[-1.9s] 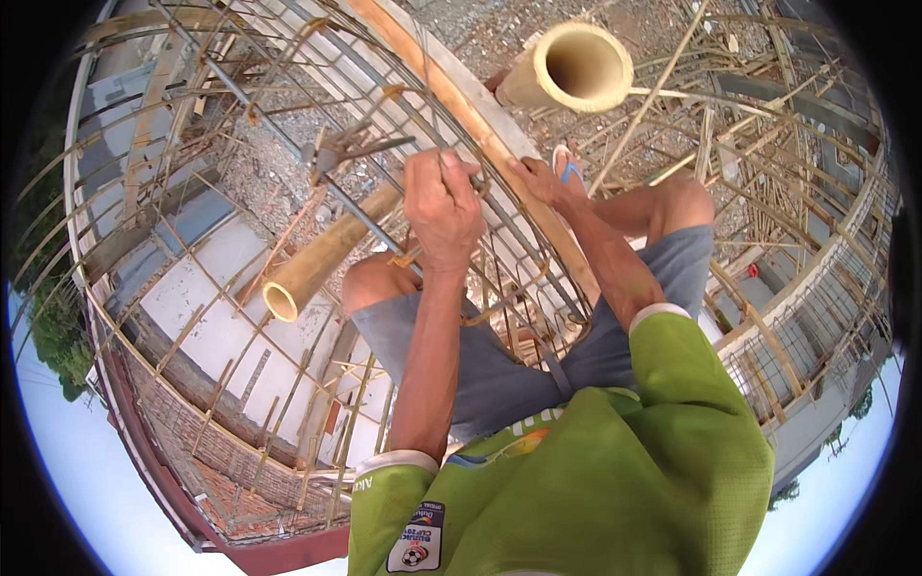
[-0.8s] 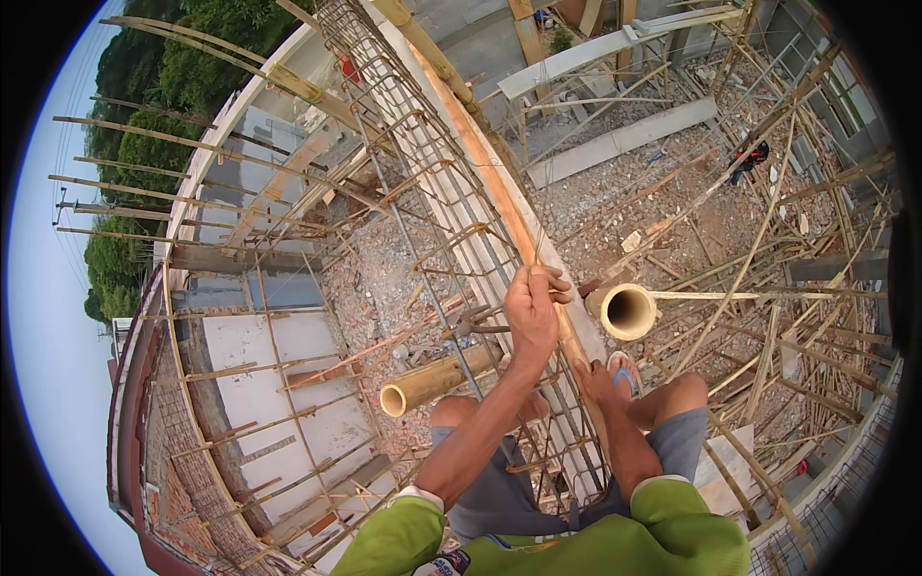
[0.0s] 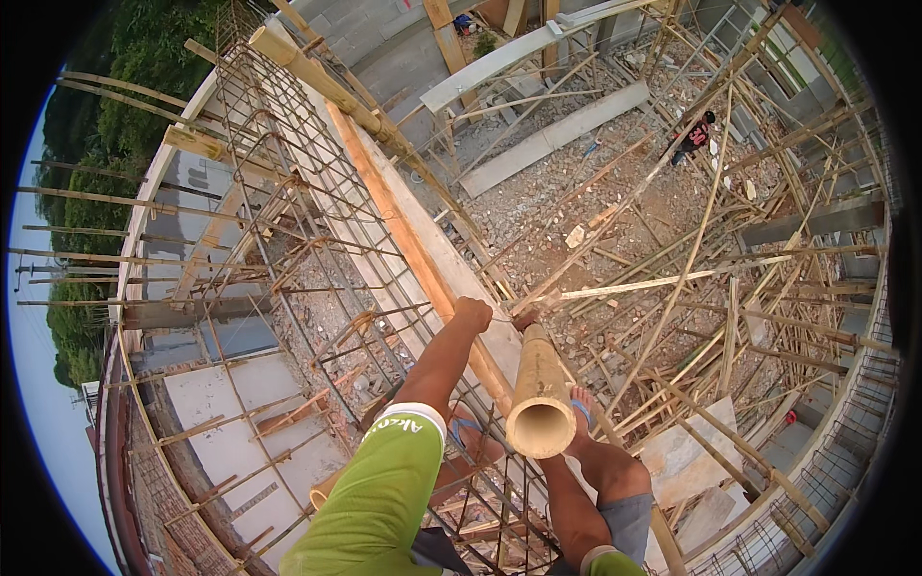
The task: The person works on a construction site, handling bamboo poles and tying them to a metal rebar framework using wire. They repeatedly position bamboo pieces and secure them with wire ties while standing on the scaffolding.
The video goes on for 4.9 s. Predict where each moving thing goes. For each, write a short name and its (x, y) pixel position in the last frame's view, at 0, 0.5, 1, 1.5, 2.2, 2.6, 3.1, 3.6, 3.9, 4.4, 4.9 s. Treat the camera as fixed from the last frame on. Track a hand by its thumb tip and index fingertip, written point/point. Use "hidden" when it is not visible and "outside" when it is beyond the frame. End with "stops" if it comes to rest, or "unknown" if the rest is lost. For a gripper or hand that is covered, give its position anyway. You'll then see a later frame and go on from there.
long wooden plank: (429, 281) (409, 273) (414, 261) (466, 349) (483, 357) (483, 337) (501, 350) (500, 355) (533, 370) (511, 374) (512, 336)
thin tie wire: (501, 318) (495, 325) (473, 280) (485, 333) (503, 418) (506, 382) hidden hidden hidden hidden hidden
left hand: (478, 323)/(478, 322) (472, 325)/(471, 324) (449, 287)/(448, 284) (437, 316)/(460, 326) (540, 430)/(555, 432) (551, 410)/(568, 411) (555, 408)/(573, 410) (545, 408)/(563, 412) (556, 399)/(572, 400) (536, 398)/(549, 399) (563, 393)/(580, 393)
right hand: (515, 431)/(528, 422) (525, 428)/(540, 425) (515, 410)/(533, 403) (487, 376)/(504, 349) (511, 389)/(514, 379) (525, 376)/(526, 367) (593, 381)/(589, 384) (590, 418)/(591, 414) (605, 429)/(612, 424) (584, 465)/(596, 444) (599, 466)/(610, 448)

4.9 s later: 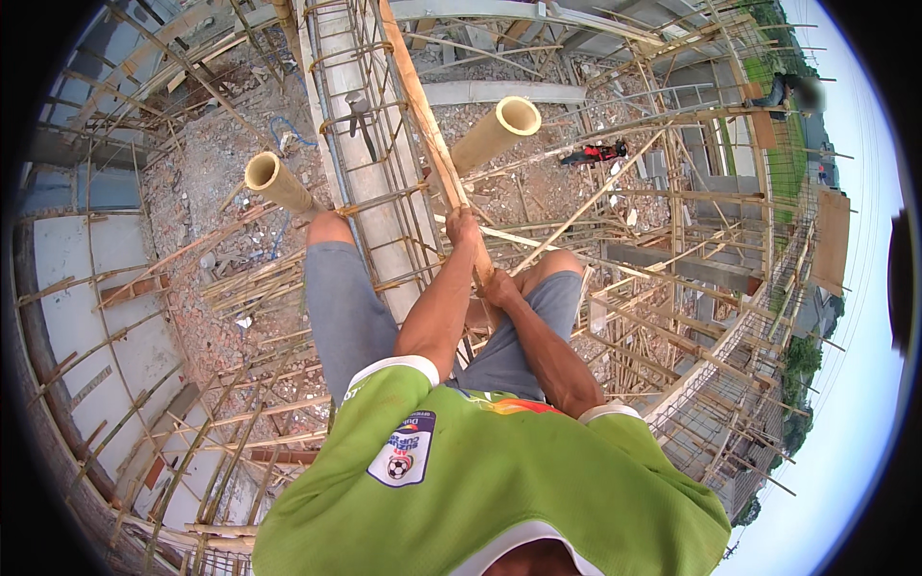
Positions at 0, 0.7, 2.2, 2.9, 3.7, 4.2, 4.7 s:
long wooden plank: (436, 144) (420, 118) (422, 152) (425, 141) (421, 118) (416, 136) (415, 148)
left hand: (463, 204)/(474, 213) (457, 198)/(465, 199) (420, 212)/(443, 214) (432, 203)/(449, 210) (444, 207)/(448, 216) (434, 209)/(439, 219) (434, 204)/(433, 210)
right hand: (477, 291)/(487, 281) (445, 173)/(451, 165) (547, 283)/(538, 292) (459, 216)/(458, 224) (426, 145)/(412, 139) (400, 161)/(388, 151) (438, 148)/(442, 145)

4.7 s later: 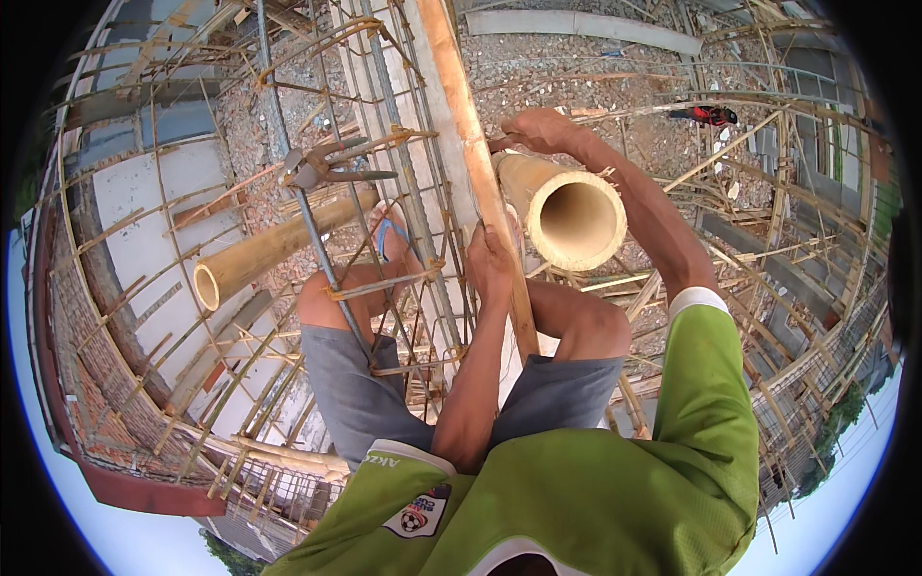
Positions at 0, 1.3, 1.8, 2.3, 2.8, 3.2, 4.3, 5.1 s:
long wooden plank: (473, 144) (466, 153) (472, 160) (463, 162) (452, 154) (457, 149) (448, 180) (458, 178)
left hand: (488, 229)/(489, 229) (493, 231)/(478, 216) (485, 230)/(497, 232) (509, 244)/(514, 246) (509, 236)/(517, 230) (514, 235)/(517, 222) (531, 222)/(520, 219) (541, 218)/(527, 213)
right hand: (505, 144)/(515, 137) (536, 163)/(539, 146) (536, 137)/(527, 122) (506, 124)/(497, 114) (522, 113)/(516, 109) (558, 140)/(552, 133) (549, 210)/(549, 222) (521, 204)/(536, 195)

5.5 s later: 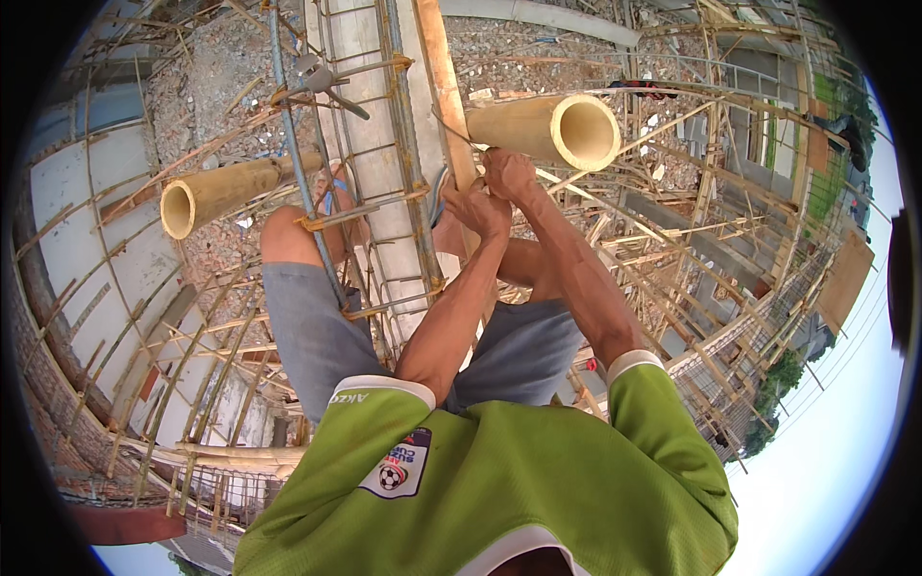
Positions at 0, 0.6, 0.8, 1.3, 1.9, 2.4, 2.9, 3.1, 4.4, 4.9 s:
long wooden plank: (451, 115) (477, 106) (509, 84) (492, 75) stops
thin tie wire: (458, 135) (455, 136) (482, 156) (465, 143) (444, 128) (451, 136) (444, 135) (457, 133) stops
left hand: (495, 180)/(484, 175) (466, 167)/(442, 165) (484, 171)/(476, 167) (454, 145)/(473, 140) (463, 141)/(475, 135) (482, 145)/(478, 150) (487, 152)/(476, 155) (490, 141)/(496, 145) (509, 144)/(504, 155) (504, 147)/(504, 159)
right hand: (480, 162)/(488, 164) (472, 160)/(473, 165) (474, 155)/(474, 153) (472, 155)/(468, 156) (492, 163)/(494, 157) (497, 160)/(496, 142) (492, 154)/(487, 142) (509, 148)/(505, 141) (479, 176)/(470, 167) (479, 182)/(468, 176)

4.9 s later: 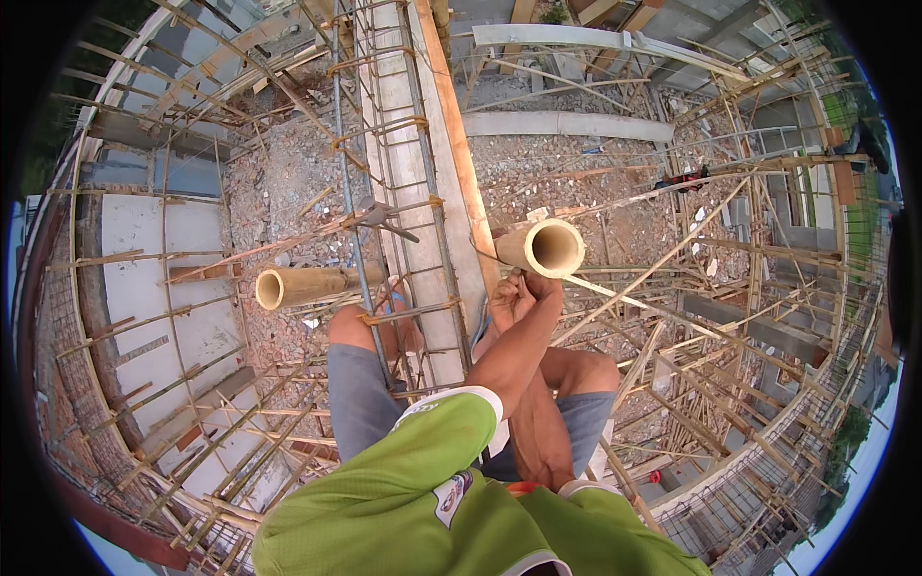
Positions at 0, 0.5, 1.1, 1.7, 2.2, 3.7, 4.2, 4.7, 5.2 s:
green-handled pincers: (382, 219) (382, 219) (382, 219) (387, 206) (702, 430) (535, 316) (551, 302) stops
long wooden plank: (467, 173) (467, 173) (467, 173) (467, 173) (467, 173) (467, 173) (485, 243) (488, 210) (473, 188)
thin tie wire: (491, 258) (487, 259) (487, 259) hidden hidden (494, 264) (496, 256) (495, 257) (516, 265)
left hand: (537, 265)/(538, 276) (540, 336)/(554, 329) (446, 413)/(455, 403) (446, 405)/(453, 393) (480, 411)/(489, 400) (517, 308)/(510, 297) (512, 285)/(503, 286) (505, 271)/(500, 281) (532, 270)/(534, 276)
right hand: (511, 297)/(502, 292) (525, 295)/(516, 290) (393, 222)/(399, 214) (385, 223)/(398, 227) (764, 399)/(730, 395) (534, 315)/(533, 315) (557, 308)/(554, 310) (558, 309)/(556, 312) (556, 320)/(552, 315)

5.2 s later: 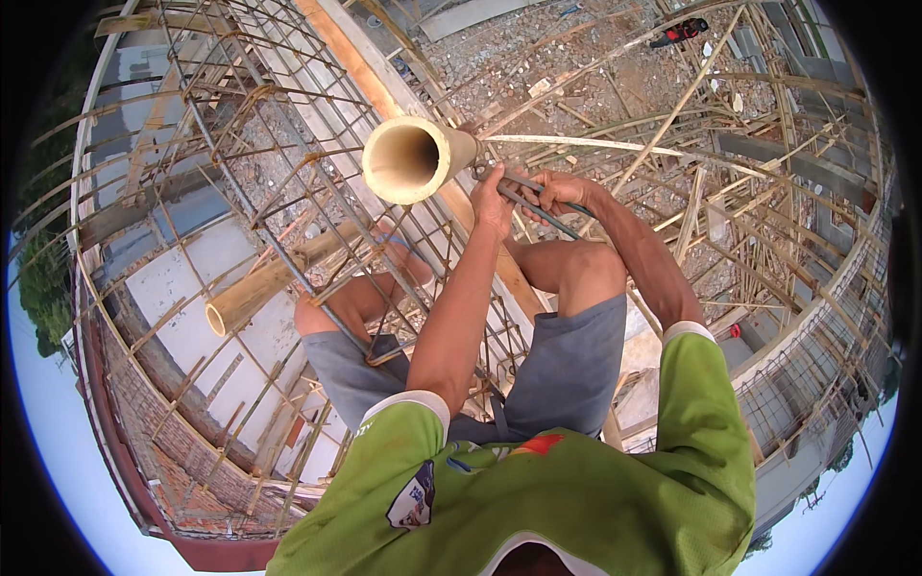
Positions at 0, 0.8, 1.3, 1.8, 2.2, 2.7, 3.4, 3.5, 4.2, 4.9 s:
green-handled pincers: (530, 197) (546, 195) (557, 191) (532, 196) (514, 208) (533, 190) (581, 176) (585, 163) (561, 122) (690, 51)
long wooden plank: (383, 101) (383, 101) (383, 101) (383, 101) (430, 153) (438, 147) (437, 126) (424, 133) (393, 122) (386, 115)
thin tie wire: (478, 161) (448, 166) (431, 169) (435, 169) (425, 176) (441, 167) (482, 158) (482, 158) (482, 158) hidden
left hand: (494, 162)/(503, 166) (517, 165)/(510, 176) (512, 151)/(522, 157) (544, 190)/(525, 201) (525, 249)/(483, 246) (521, 244)/(480, 244) (417, 139)/(435, 150) (417, 150)/(432, 156) (396, 194)/(414, 190) (409, 165)/(426, 165)
right hand: (544, 211)/(537, 206) (551, 217)/(563, 225) (566, 211)/(570, 194) (565, 215)/(562, 224) (537, 231)/(533, 243) (564, 226)/(560, 219) (639, 207)/(619, 198) (633, 210)/(612, 198) (577, 179)/(560, 156) (619, 146)/(603, 116)

